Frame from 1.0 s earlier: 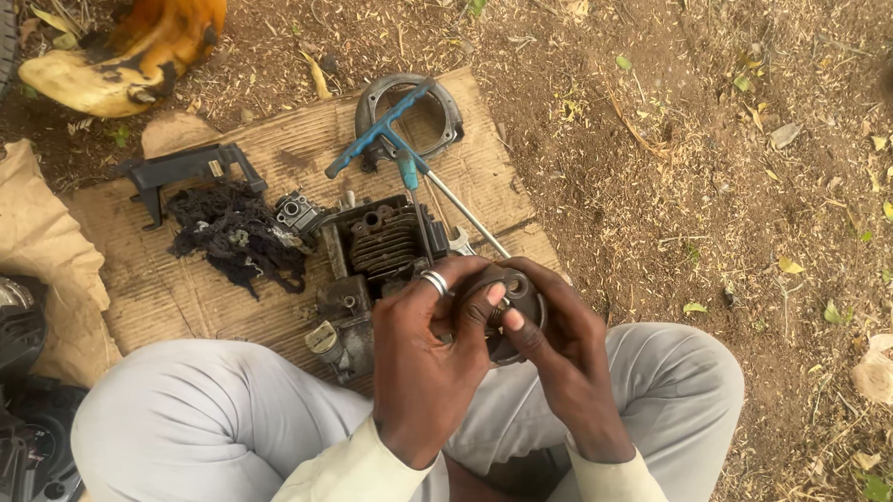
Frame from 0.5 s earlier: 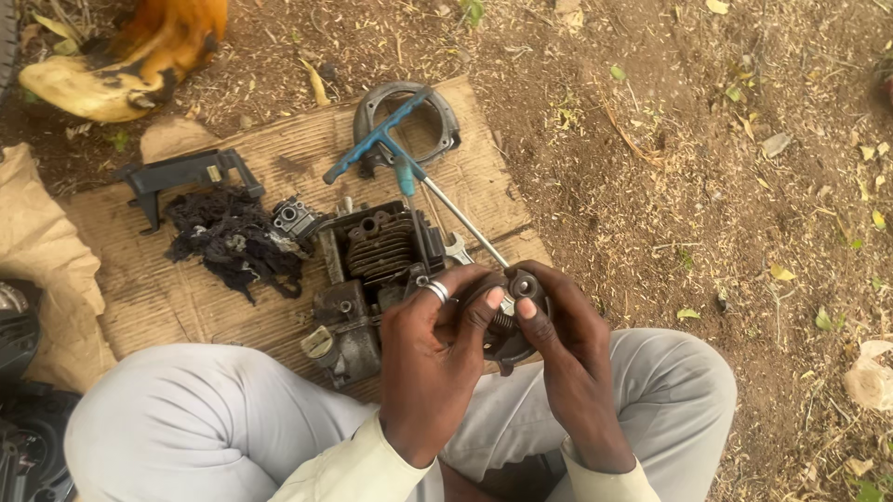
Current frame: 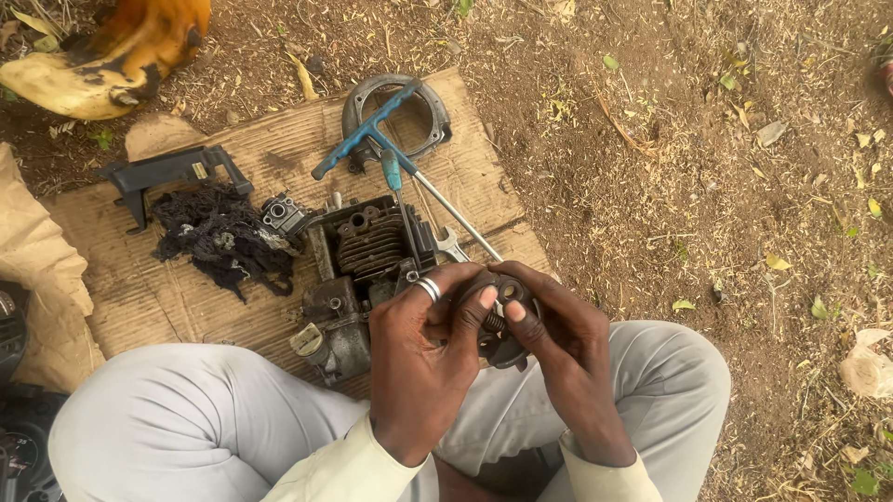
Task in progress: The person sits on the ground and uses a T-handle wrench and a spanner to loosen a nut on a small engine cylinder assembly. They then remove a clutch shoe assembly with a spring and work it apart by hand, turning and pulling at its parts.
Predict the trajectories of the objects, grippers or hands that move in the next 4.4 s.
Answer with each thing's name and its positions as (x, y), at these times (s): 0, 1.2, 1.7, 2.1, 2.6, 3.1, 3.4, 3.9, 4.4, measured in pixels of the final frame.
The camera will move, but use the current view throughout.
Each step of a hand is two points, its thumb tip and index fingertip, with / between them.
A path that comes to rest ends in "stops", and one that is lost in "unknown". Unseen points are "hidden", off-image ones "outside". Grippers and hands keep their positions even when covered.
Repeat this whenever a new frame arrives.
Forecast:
round metal clutch shoe assembly with spring: (495, 318) (484, 303) (489, 314) (494, 317) (503, 325) (501, 337) (492, 334) stops
left hand: (491, 291)/(488, 275) (474, 290)/(470, 252) (471, 317)/(475, 264) (476, 315)/(480, 269) (477, 338)/(487, 285) (493, 321)/(494, 284) (489, 308)/(494, 283) (483, 297)/(499, 290) (485, 292)/(500, 287)
right hand: (510, 308)/(501, 270) (472, 344)/(479, 260) (473, 350)/(479, 276) (482, 356)/(488, 278) (485, 368)/(496, 293) (485, 373)/(518, 294) (477, 407)/(490, 355) (490, 372)/(510, 334) (493, 379)/(524, 338)

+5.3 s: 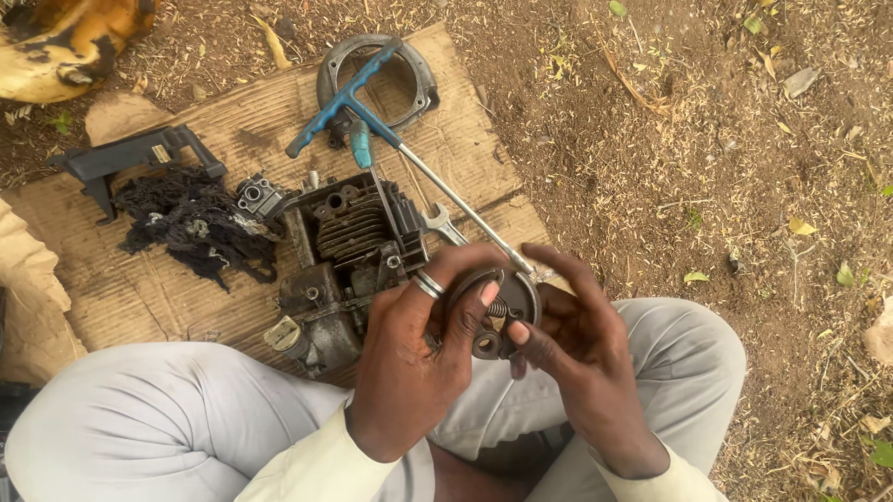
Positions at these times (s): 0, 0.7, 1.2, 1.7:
left hand: (490, 286)/(498, 260) (502, 294)/(503, 281) (481, 286)/(496, 269) (477, 285)/(492, 269)
right hand: (510, 329)/(525, 255) (531, 280)/(510, 294) (524, 279)/(505, 296) (518, 283)/(503, 292)

